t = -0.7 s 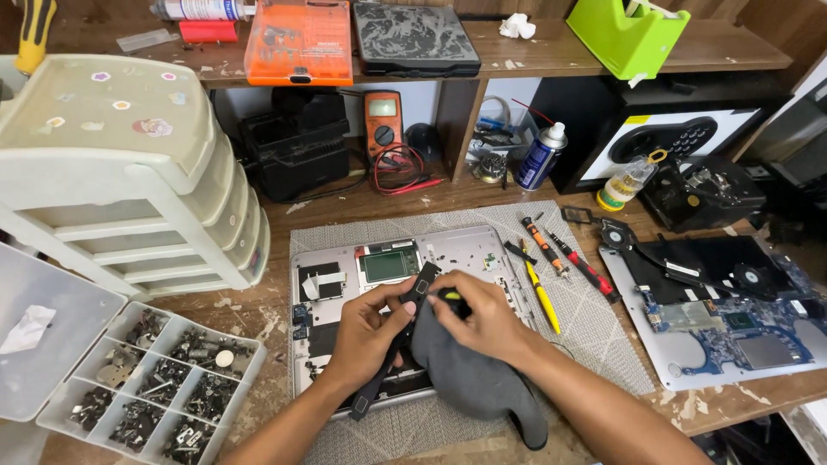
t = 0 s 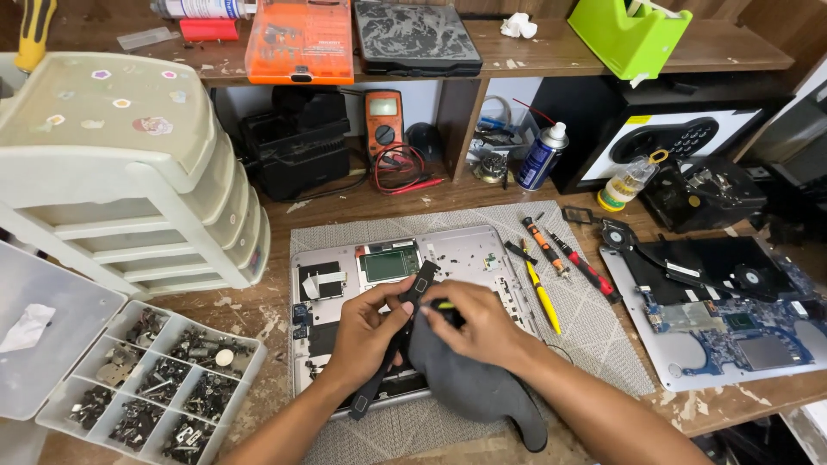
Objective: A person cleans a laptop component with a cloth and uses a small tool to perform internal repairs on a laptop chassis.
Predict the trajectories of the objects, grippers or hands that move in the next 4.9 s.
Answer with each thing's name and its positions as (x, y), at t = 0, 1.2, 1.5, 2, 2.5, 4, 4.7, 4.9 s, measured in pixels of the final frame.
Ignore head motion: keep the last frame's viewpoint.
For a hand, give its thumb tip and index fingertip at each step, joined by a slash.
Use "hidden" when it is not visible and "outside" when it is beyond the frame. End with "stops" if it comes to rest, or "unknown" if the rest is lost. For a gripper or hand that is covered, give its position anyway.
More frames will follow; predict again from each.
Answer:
right hand: (424, 310)/(421, 301) (425, 306)/(424, 297) (420, 319)/(416, 310) (416, 328)/(410, 314) (418, 328)/(412, 319) (422, 329)/(419, 327) (424, 323)/(421, 316) (424, 314)/(419, 305)

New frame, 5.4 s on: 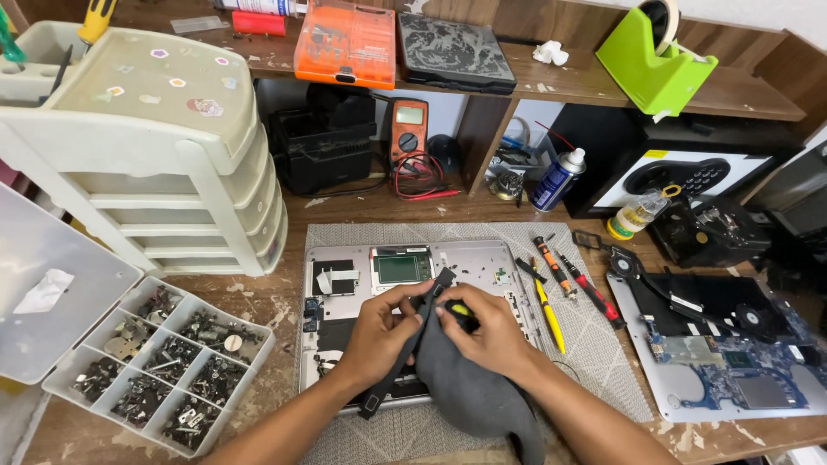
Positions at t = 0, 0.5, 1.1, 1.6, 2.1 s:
right hand: (439, 312)/(435, 302) (439, 309)/(434, 297) (447, 301)/(440, 293) (438, 313)/(435, 301) (448, 294)/(447, 284)

